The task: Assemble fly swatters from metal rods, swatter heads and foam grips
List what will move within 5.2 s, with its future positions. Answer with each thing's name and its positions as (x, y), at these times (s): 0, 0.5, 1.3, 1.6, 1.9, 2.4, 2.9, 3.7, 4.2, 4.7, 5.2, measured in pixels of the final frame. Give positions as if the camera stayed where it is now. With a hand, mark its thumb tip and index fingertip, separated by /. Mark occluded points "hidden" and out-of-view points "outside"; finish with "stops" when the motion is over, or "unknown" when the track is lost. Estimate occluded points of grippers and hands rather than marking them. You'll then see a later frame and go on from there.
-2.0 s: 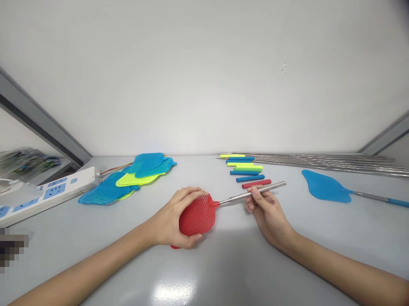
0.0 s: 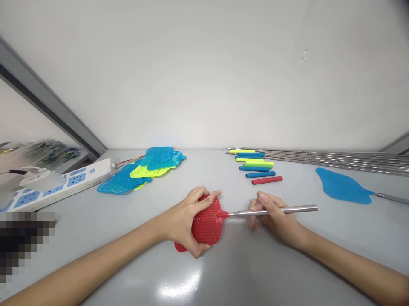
red swatter head: (204, 224) (202, 223) (206, 217) (207, 218) (205, 221) (196, 224) (197, 222) (190, 249) (181, 233) (187, 248) (186, 248)
metal rod: (271, 212) (272, 213) (267, 199) (266, 200) (269, 206) (272, 231) (270, 225) (264, 218) (263, 218) (258, 207) (251, 205)
left hand: (202, 248)/(223, 196) (203, 249)/(224, 198) (214, 244)/(224, 193) (215, 243)/(224, 193) (211, 246)/(225, 193) (200, 248)/(225, 212) (215, 247)/(226, 213) (225, 233)/(220, 238) (222, 230)/(218, 234) (221, 223)/(214, 234) (218, 223)/(209, 228)
right hand: (260, 195)/(257, 213) (258, 200)/(256, 216) (271, 180)/(258, 198) (261, 185)/(255, 199) (260, 190)/(253, 208) (256, 220)/(248, 247) (253, 215)/(246, 241) (252, 205)/(242, 226) (252, 204)/(243, 227) (262, 196)/(253, 202) (255, 195)/(246, 192)

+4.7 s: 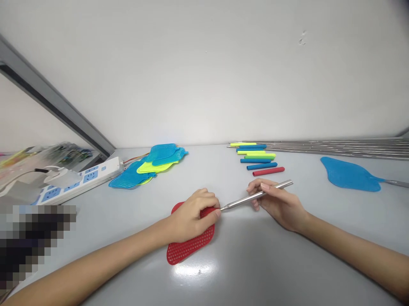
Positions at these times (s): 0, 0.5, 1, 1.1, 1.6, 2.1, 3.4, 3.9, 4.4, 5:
red swatter head: (190, 234) (190, 234) (162, 229) (158, 225) (164, 236) (166, 242) (168, 248) (170, 242) (170, 238) (170, 237)
metal rod: (257, 196) (251, 194) (235, 206) (235, 208) (237, 209) (234, 210) (235, 218) (234, 212) stops
left hand: (222, 212)/(216, 221) (219, 211)/(210, 216) (201, 214)/(188, 220) (199, 213)/(187, 219) (201, 221)/(188, 220) (200, 231)/(188, 229) (203, 235)/(188, 232) (214, 226)/(199, 227) (219, 223)/(201, 221) (224, 220)/(205, 224)
right hand: (261, 185)/(252, 191) (254, 185)/(246, 182) (245, 205)/(240, 206) (246, 212)/(236, 208) (247, 210)/(236, 206) (244, 210)/(238, 204) (243, 216)/(242, 225) (242, 211)/(239, 213) (243, 211)/(239, 214) (244, 203)/(241, 212)

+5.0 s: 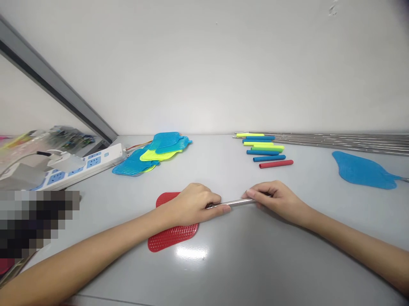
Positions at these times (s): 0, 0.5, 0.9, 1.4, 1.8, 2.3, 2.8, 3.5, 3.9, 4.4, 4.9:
metal rod: (238, 202) (241, 199) (240, 200) (242, 199) (239, 196) (242, 192) (240, 184) stops
red foam grip: (276, 164) (276, 164) (271, 165) (272, 171) (279, 162) (279, 158) (285, 157) (288, 157) (287, 155) (281, 163) (278, 164)
left hand: (228, 209)/(208, 213) (228, 206)/(209, 212) (228, 207)/(209, 212) (225, 205)/(209, 211) (226, 204)/(209, 211) (226, 200)/(210, 208) (223, 193)/(207, 202) (223, 191)/(206, 198) stops
right hand: (250, 194)/(245, 203) (260, 172)/(255, 167) (262, 172)/(256, 165) (264, 175)/(261, 173) (273, 162)/(269, 164) (279, 159)/(273, 158) (286, 158)/(268, 158) (281, 162)/(268, 173) (277, 165)/(271, 186) (269, 171)/(252, 171) (277, 163)/(294, 140)

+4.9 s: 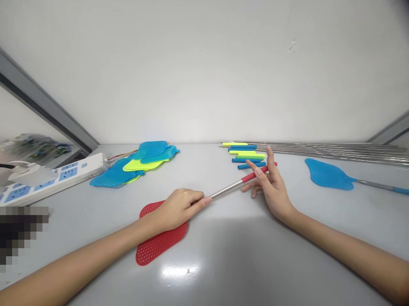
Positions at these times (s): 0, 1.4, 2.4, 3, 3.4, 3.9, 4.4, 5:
red swatter head: (161, 234) (161, 235) (150, 198) (149, 208) (150, 212) (150, 214) (155, 202) (151, 203)
metal rod: (225, 190) (223, 193) (213, 193) (213, 210) (214, 216) (215, 217) (214, 214) (216, 223)
red foam grip: (259, 173) (246, 180) (237, 193) (236, 212) (235, 219) (236, 221) (235, 219) (238, 231)
left hand: (210, 200)/(193, 208) (210, 202)/(194, 212) (203, 196)/(199, 202) (207, 211)/(202, 217) (206, 219)/(204, 224) (207, 220)/(205, 225) (210, 213)/(205, 221) (206, 218)/(205, 228)
right hand: (258, 171)/(272, 150) (258, 168)/(253, 175) (239, 193)/(235, 202) (234, 209)/(238, 226) (231, 212)/(237, 234) (231, 210)/(238, 231) (229, 213)/(239, 230) (233, 221)/(246, 238)

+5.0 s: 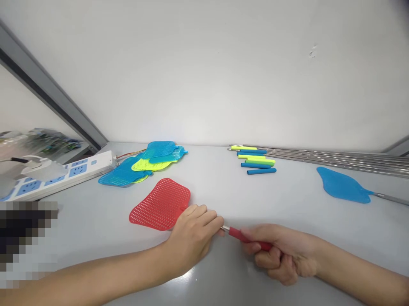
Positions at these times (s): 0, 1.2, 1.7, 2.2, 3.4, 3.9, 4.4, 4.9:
red swatter head: (161, 205) (169, 180) (183, 166) (170, 182) (164, 184) (168, 182) stops
metal rod: (227, 229) (225, 218) (227, 210) (224, 218) (228, 227) (228, 221) stops
left hand: (216, 224)/(215, 234) (213, 226)/(235, 212) (207, 187)/(223, 193) (185, 182)/(203, 183) (191, 188)/(209, 204) (194, 183)/(207, 200) stops
right hand: (245, 229)/(260, 248) (239, 221)/(249, 247) (242, 218)/(246, 242) (240, 220)/(245, 247) (241, 228)/(252, 256) (243, 224)/(253, 249) stops

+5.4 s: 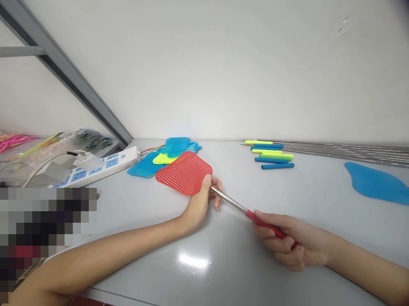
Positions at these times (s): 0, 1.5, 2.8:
red swatter head: (185, 174) (168, 175) (204, 164)
metal rod: (245, 212) (241, 200) (265, 170)
red foam grip: (272, 229) (266, 210) (289, 173)
left hand: (209, 176)/(221, 191) (209, 178)/(223, 188) (224, 182)/(233, 177)
right hand: (257, 211)/(274, 236) (265, 189)/(247, 196) (286, 169)/(277, 168)

